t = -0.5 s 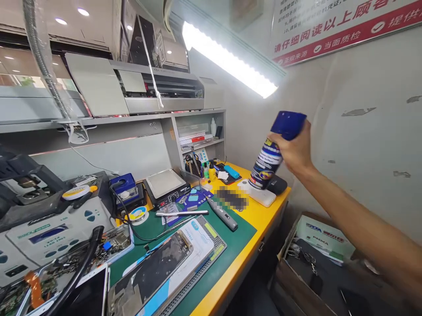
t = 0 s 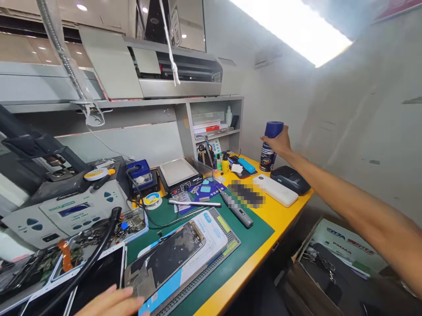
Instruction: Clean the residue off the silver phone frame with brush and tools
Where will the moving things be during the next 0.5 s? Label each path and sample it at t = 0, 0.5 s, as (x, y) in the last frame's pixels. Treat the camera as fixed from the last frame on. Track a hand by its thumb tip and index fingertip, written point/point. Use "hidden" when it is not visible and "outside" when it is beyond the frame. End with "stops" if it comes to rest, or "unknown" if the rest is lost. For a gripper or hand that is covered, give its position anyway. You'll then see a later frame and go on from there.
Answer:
silver phone frame: (166, 259) (177, 259)
right hand: (269, 131)/(274, 127) (254, 139)/(257, 136)

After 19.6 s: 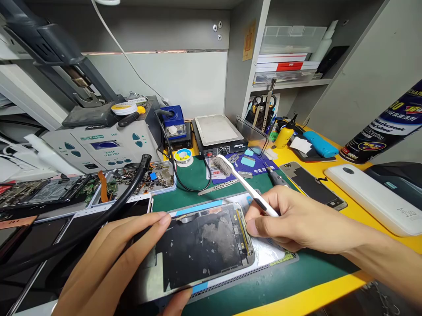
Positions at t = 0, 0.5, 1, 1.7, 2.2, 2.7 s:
silver phone frame: (194, 248) (192, 249) (196, 255) (131, 187) (126, 195) (138, 199)
white toothbrush: (247, 185) (246, 185) (245, 186) (216, 198) (205, 229) hidden
right hand: (248, 231)/(268, 241) (252, 234)/(265, 244) (246, 235)/(272, 238) (192, 214)/(194, 239) (230, 224)/(223, 225) unknown

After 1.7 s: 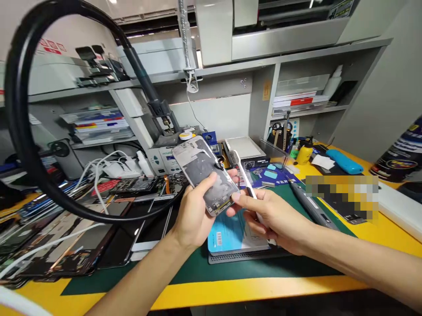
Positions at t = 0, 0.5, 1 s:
silver phone frame: (206, 175) (200, 180) (203, 184)
white toothbrush: (248, 184) (239, 209) hidden
left hand: (218, 171)/(230, 171) (187, 166)/(216, 175) (187, 171)/(220, 176)
right hand: (236, 189)/(235, 209) (256, 206)/(251, 208) unknown

